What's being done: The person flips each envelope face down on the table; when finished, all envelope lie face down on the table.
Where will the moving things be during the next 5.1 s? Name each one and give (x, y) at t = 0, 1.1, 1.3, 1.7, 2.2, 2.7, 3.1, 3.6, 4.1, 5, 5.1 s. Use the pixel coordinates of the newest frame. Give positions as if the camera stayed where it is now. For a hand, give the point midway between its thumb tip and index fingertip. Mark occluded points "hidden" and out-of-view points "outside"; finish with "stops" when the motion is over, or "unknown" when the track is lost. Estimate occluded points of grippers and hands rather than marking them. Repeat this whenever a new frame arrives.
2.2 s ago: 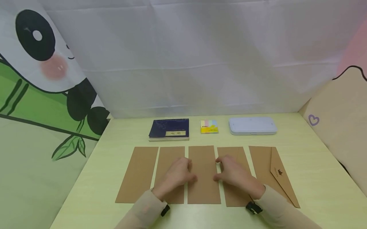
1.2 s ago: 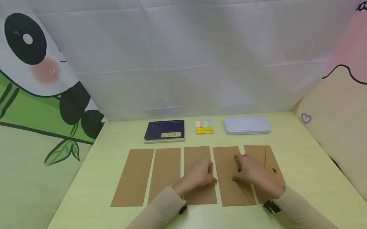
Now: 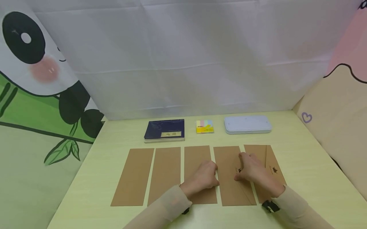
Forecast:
brown paper envelope: (233, 174) (234, 174) (235, 174) (236, 173) (237, 172) (235, 170) (234, 169) (231, 169) stops
left hand: (210, 180) (212, 181) (213, 180) (215, 181) (223, 174) (226, 169) (227, 165) (226, 160) (225, 157) (219, 156) (218, 154)
right hand: (231, 166) (239, 163) (240, 162) (242, 161) (240, 155) (237, 152) (232, 159) (226, 165) (224, 163) (226, 162) (227, 162)

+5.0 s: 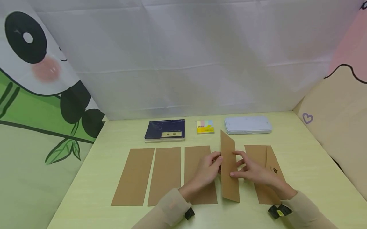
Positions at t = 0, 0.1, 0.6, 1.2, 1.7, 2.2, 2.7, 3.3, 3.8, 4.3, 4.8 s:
left hand: (219, 156) (218, 154) (215, 159) (211, 165) (213, 173) (213, 176) (213, 177) (224, 169) (240, 173) (244, 176) (244, 175)
right hand: (226, 162) (227, 162) (230, 163) (231, 165) (233, 167) (232, 168) (232, 169) (240, 164) (264, 166) (268, 165) (268, 166)

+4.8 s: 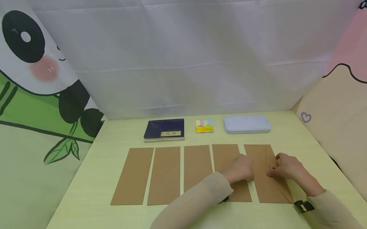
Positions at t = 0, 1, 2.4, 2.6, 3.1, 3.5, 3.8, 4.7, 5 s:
left hand: (243, 174) (242, 172) (263, 162) (262, 161) (258, 155) (254, 160) (248, 171) (248, 178) (248, 180)
right hand: (267, 165) (270, 161) (258, 162) (258, 160) (259, 160) (261, 162) (263, 163) (261, 165) (261, 166)

